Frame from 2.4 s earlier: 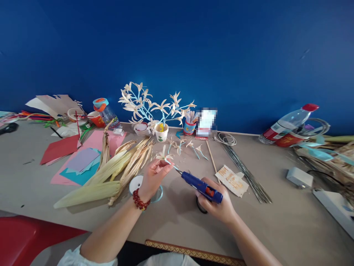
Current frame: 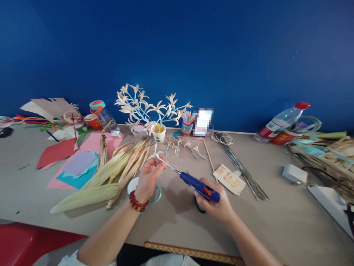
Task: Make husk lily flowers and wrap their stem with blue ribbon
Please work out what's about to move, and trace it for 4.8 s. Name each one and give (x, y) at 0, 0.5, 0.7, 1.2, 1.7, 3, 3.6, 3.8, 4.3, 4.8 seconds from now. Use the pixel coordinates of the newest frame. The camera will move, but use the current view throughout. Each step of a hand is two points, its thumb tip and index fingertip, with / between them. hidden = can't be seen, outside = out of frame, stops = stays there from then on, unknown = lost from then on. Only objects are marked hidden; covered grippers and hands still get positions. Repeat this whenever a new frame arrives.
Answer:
husk lily flower with blue-wrapped stem: (159, 157) (159, 158) (160, 161) (164, 162) (163, 160) (160, 161) stops
blue hot glue gun: (200, 187) (216, 184) (234, 186) (237, 192) stops
thin wooden stick: (210, 160) (210, 160) (210, 160) (210, 160) (215, 146) (200, 184) stops
left hand: (165, 162)/(162, 165) (164, 163)/(163, 163) (166, 164)/(165, 164) (170, 168)/(168, 168) stops
right hand: (197, 193)/(201, 195) (217, 190)/(218, 182) (239, 191)/(236, 184) (227, 166)/(225, 168) (215, 139)/(216, 142) (197, 182)/(192, 178) stops

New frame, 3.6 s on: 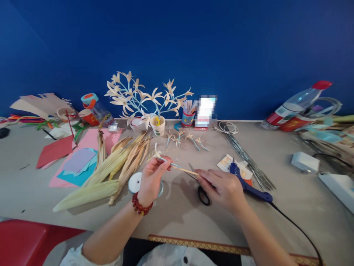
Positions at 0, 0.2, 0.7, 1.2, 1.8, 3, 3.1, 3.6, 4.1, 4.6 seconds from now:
thin wooden stick: (203, 178) (203, 178) (204, 179) (203, 178) (204, 179) (204, 188) (203, 189) (208, 196) stops
right hand: (201, 178)/(195, 172) (201, 178)/(194, 173) (201, 180)/(194, 175) (201, 179)/(194, 174) (200, 179)/(192, 177) (196, 181)/(192, 194) (196, 182)/(192, 196) (194, 190)/(193, 204) (196, 190)/(193, 206) (197, 192)/(197, 196)

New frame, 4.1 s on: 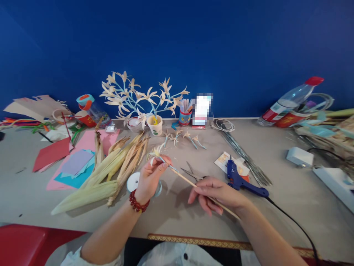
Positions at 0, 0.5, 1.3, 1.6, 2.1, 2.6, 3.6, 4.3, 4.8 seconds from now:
thin wooden stick: (205, 193) (205, 193) (205, 190) (206, 192) (208, 186) (200, 165) (202, 168) stops
right hand: (193, 188)/(191, 204) (194, 190)/(194, 193) (193, 183)/(197, 191) (194, 181)/(195, 194) (198, 172)/(196, 185) (204, 166)/(198, 162) (174, 178)/(176, 175) (179, 177)/(175, 175) (179, 177)/(177, 176)

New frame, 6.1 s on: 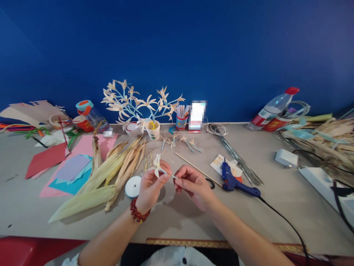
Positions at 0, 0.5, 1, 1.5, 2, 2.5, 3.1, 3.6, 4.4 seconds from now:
husk lily flower with blue-wrapped stem: (159, 168) (159, 168) (160, 172) (157, 172) (157, 168) (157, 165) (160, 163) (158, 161) (166, 164)
left hand: (168, 174)/(169, 177) (168, 174)/(169, 173) (171, 177)/(170, 177) (175, 176)/(174, 175) (177, 174)/(175, 175) (175, 173)/(174, 173) (176, 172)/(175, 172) (174, 170)/(173, 168) (172, 172)/(174, 171)
right hand: (177, 180)/(179, 180) (177, 179)/(178, 180) (175, 182)/(178, 181) (178, 178)/(179, 180) (179, 177)/(177, 180) (178, 175)/(180, 179) (181, 176)/(177, 172) (178, 170)/(177, 176) (174, 176)/(175, 175)

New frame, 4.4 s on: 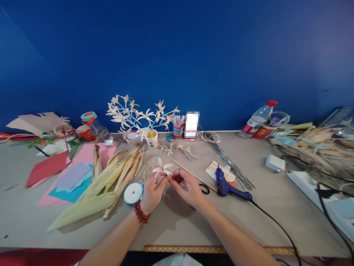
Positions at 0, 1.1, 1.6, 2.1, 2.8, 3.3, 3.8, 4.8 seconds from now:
husk lily flower with blue-wrapped stem: (163, 169) (160, 162) (160, 164) (164, 162) (165, 163) (166, 163) (167, 166) (168, 169)
left hand: (168, 177)/(171, 176) (170, 170)/(170, 170) (169, 169)/(168, 168) (172, 168)/(171, 170) (171, 170)/(170, 171) (169, 170)/(168, 168) (171, 170)/(169, 168) (172, 171)/(170, 171)
right hand: (171, 180)/(172, 180) (175, 174)/(175, 174) (177, 177)/(175, 181) (177, 176)/(176, 180) (177, 177)/(176, 183) (177, 175)/(175, 186) (176, 177)/(174, 177) (178, 172)/(175, 183)

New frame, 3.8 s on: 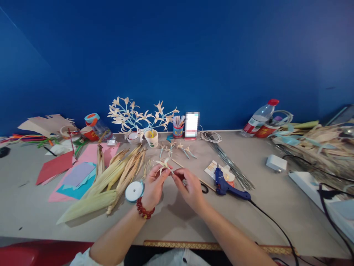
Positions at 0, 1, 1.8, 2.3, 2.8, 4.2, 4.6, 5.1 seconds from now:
blue hot glue gun: (225, 187) (225, 187) (225, 187) (225, 187) (225, 187) (225, 187) (225, 186) (228, 176)
right hand: (174, 177)/(172, 176) (176, 172)/(173, 182) (174, 174)/(175, 183) (175, 175)/(175, 183) (172, 176)/(171, 177) (206, 180)/(203, 172) (236, 195)/(228, 180) (236, 184)/(232, 176)

